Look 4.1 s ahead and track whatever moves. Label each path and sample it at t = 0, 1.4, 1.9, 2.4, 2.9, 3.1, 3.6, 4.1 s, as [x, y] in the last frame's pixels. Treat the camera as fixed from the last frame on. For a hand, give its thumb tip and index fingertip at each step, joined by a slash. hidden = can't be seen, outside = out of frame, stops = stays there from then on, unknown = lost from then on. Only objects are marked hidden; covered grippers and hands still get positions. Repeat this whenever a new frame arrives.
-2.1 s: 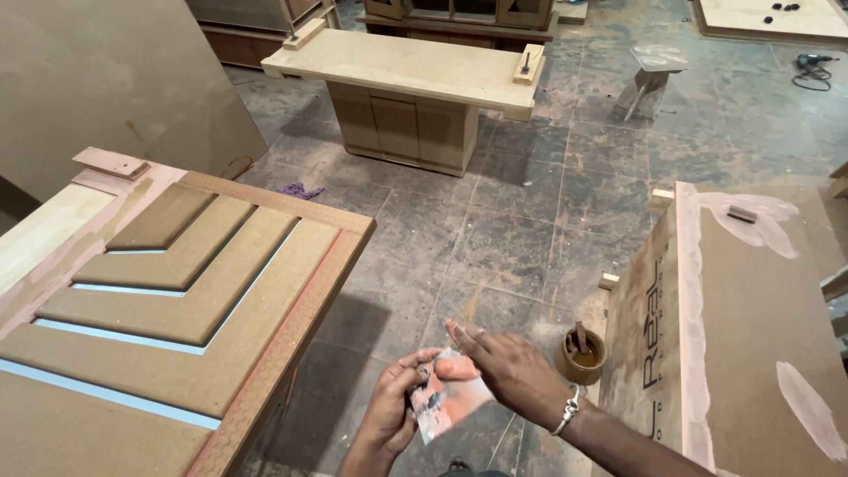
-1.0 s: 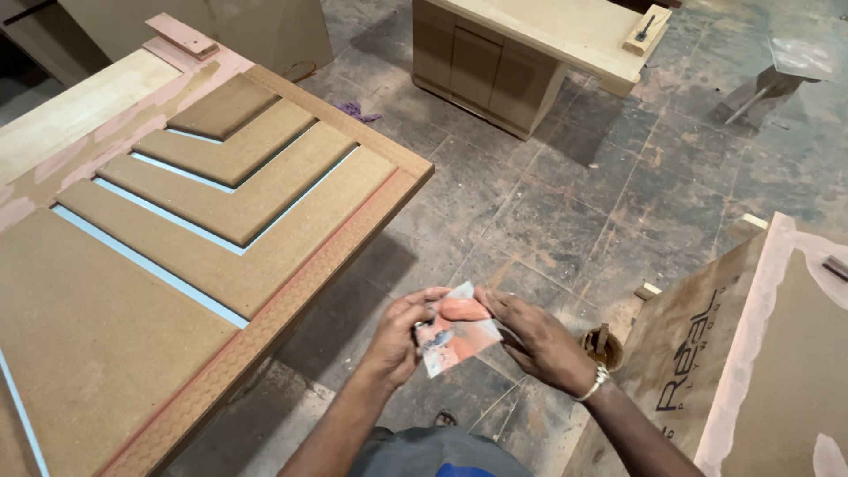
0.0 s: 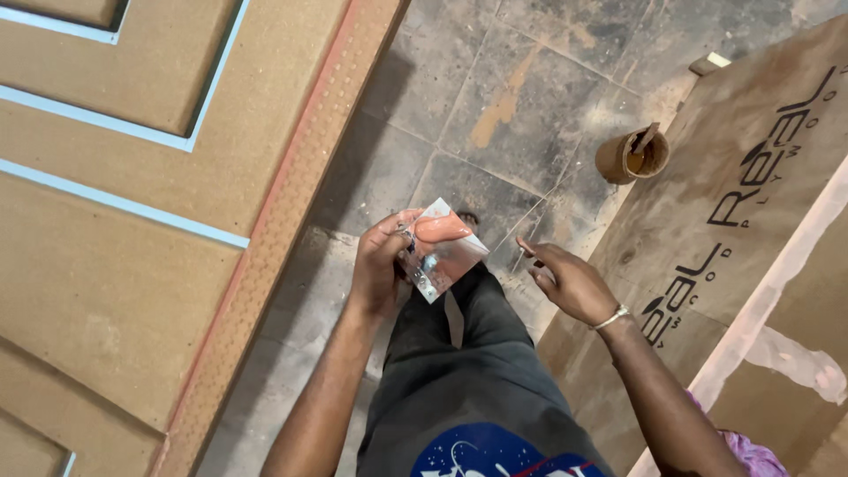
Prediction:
metal scraper blade with pink putty: [441, 248] [420, 228] [358, 262] [225, 335] [148, 377] [179, 344] [205, 280] [242, 174]
left hand: [405, 236]/[424, 217] [400, 224]/[403, 212] [379, 213]/[388, 200] [199, 334]/[213, 304] [122, 395]/[118, 361] [154, 362]/[144, 333] [193, 296]/[177, 271] [216, 196]/[205, 166]
right hand: [534, 276]/[519, 234] [444, 204]/[457, 187] [417, 266]/[398, 241] [274, 359]/[223, 338] [230, 251]/[189, 253] [234, 245]/[203, 248] [287, 152]/[251, 150] [352, 44]/[318, 42]

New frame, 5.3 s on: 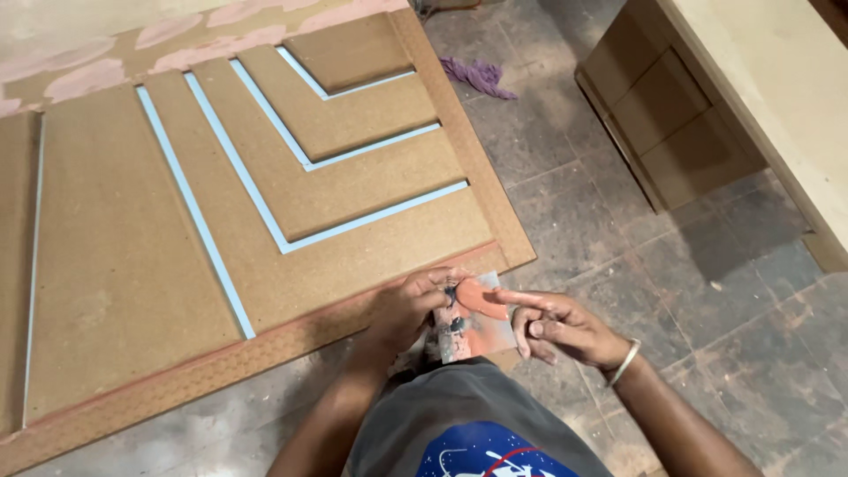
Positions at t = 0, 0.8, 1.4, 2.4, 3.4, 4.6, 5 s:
metal scraper blade with pink putty: [473, 317] [620, 232] [636, 187] [552, 66] [464, 26] [460, 41] [456, 43]
left hand: [445, 299]/[470, 278] [601, 211]/[607, 204] [618, 171]/[625, 163] [539, 72]/[536, 57] [454, 35]/[448, 28] [453, 47]/[443, 42] [449, 50]/[438, 44]
right hand: [532, 325]/[499, 288] [641, 223]/[611, 198] [677, 161]/[648, 137] [606, 22]/[586, 27] [437, 2]/outside [438, 2]/outside [441, 21]/[434, 18]

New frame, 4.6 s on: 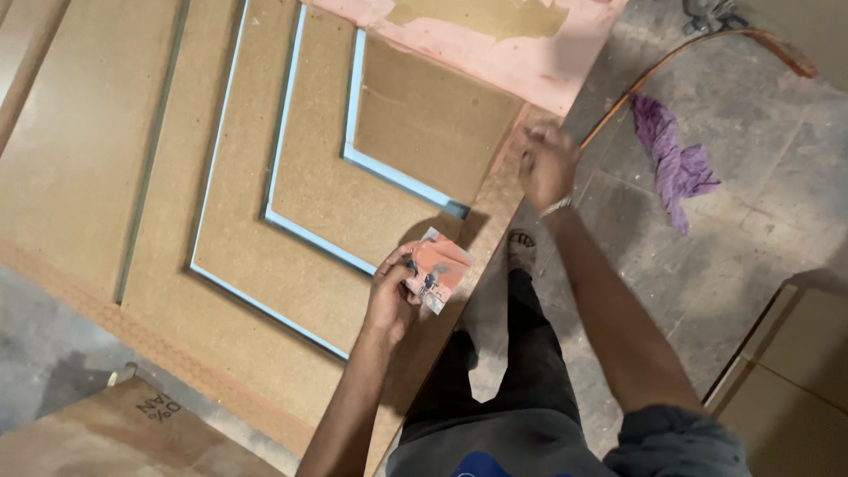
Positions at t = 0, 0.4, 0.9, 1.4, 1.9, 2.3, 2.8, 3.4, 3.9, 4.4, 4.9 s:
metal scraper blade with pink putty: [436, 268] [430, 263] [424, 268] [426, 276] [539, 306] [624, 313] [559, 290] [555, 312] [554, 306] [682, 244] [598, 241]
left hand: [410, 270]/[419, 246] [403, 267]/[413, 240] [394, 273]/[406, 245] [402, 283]/[412, 254] [509, 301]/[535, 263] [588, 295]/[616, 260] [528, 297]/[534, 259] [533, 329]/[518, 298] [530, 319]/[519, 290] [639, 251]/[644, 213] [562, 239]/[572, 220]
right hand: [526, 160]/[515, 137] [491, 193]/[486, 181] [491, 201]/[478, 181] [487, 214]/[469, 195] [667, 323]/[600, 298] [693, 325]/[669, 246] [656, 236]/[616, 213] [584, 206]/[538, 207] [640, 145]/[592, 152] [761, 213]/[685, 198] [702, 221]/[645, 224]

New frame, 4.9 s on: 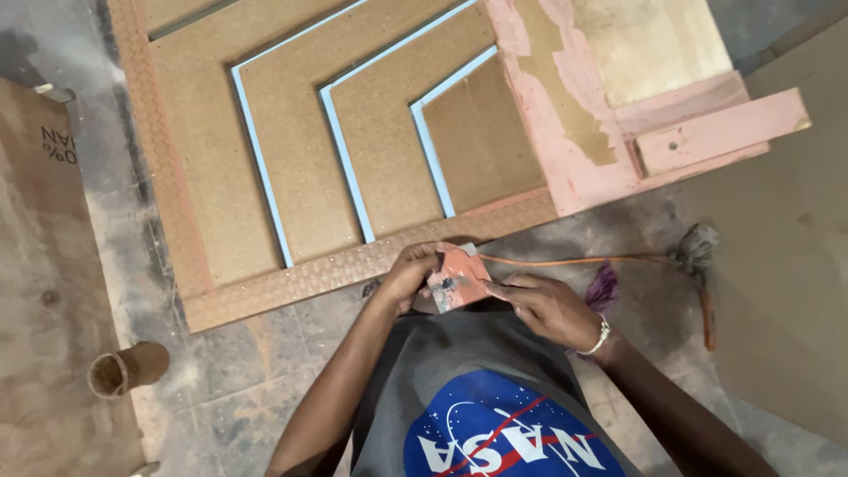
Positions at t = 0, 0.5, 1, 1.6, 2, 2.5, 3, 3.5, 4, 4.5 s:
metal scraper blade with pink putty: [460, 277] [402, 253] [398, 256] [392, 260] [407, 287] [389, 270] [360, 259] [349, 254] [343, 255] [341, 260]
left hand: [438, 259]/[454, 251] [376, 247]/[391, 235] [371, 248]/[388, 236] [371, 250]/[389, 239] [388, 270]/[414, 257] [367, 256]/[386, 245] [338, 248]/[357, 235] [327, 242]/[345, 232] [321, 241]/[342, 231] [319, 246]/[339, 236]
right hand: [521, 304]/[488, 281] [476, 216]/[477, 194] [471, 215]/[474, 196] [459, 228]/[452, 201] [468, 305]/[434, 270] [433, 313]/[413, 287] [445, 215]/[452, 193] [451, 210]/[452, 193] [440, 221]/[437, 209] [437, 225]/[440, 213]

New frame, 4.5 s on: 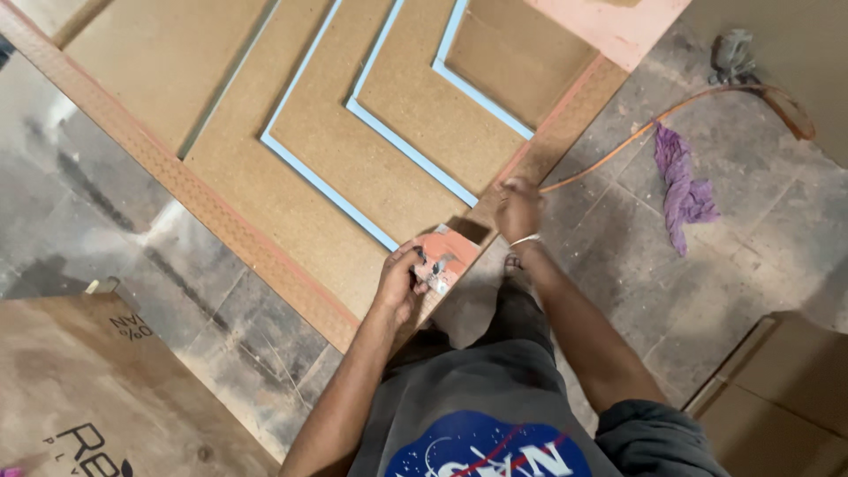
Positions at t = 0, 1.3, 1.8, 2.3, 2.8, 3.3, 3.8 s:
metal scraper blade with pink putty: [445, 258] [436, 264] [439, 265] [491, 264] [514, 215] [506, 195] [530, 191]
left hand: [421, 254]/[434, 238] [411, 261]/[423, 244] [416, 263]/[428, 245] [466, 257]/[488, 231] [489, 214]/[501, 192] [485, 201]/[491, 180] [507, 191]/[515, 169]
right hand: [505, 196]/[503, 183] [495, 204]/[490, 188] [500, 214]/[488, 191] [549, 268]/[513, 238] [555, 166]/[521, 156] [580, 123]/[545, 121] [585, 153]/[552, 129]

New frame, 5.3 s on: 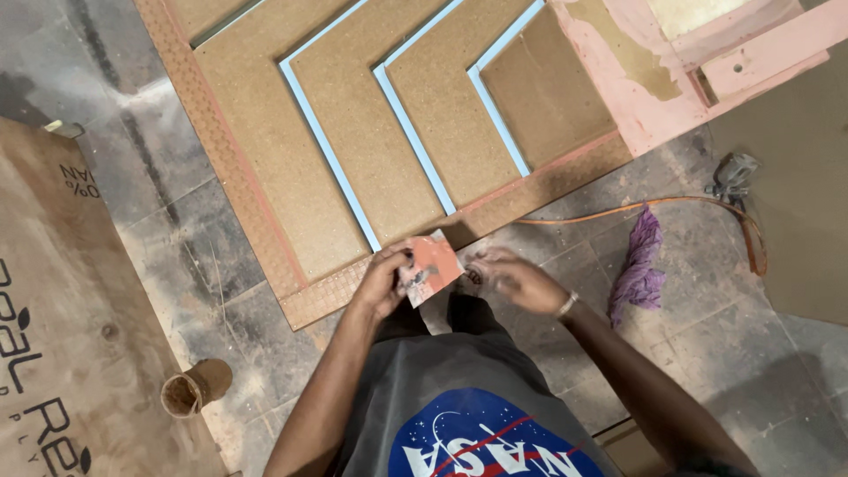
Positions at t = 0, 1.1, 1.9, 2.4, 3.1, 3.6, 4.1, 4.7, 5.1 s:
metal scraper blade with pink putty: [431, 268] [404, 294] [324, 356] [301, 370] [296, 372] [286, 367] [284, 378] [295, 372] [276, 377]
left hand: [411, 262]/[425, 244] [380, 284]/[397, 272] [302, 340]/[322, 333] [281, 357]/[302, 347] [278, 355]/[295, 347] [266, 351]/[287, 341] [264, 357]/[287, 350] [279, 349]/[291, 347] [264, 356]/[277, 357]
right hand: [495, 276]/[478, 249] [449, 280]/[431, 257] [376, 407]/[356, 384] [414, 296]/[419, 278] [421, 308]/[425, 292] [422, 308]/[428, 294] [429, 347]/[428, 336] [374, 415]/[399, 409] [358, 412]/[388, 403]

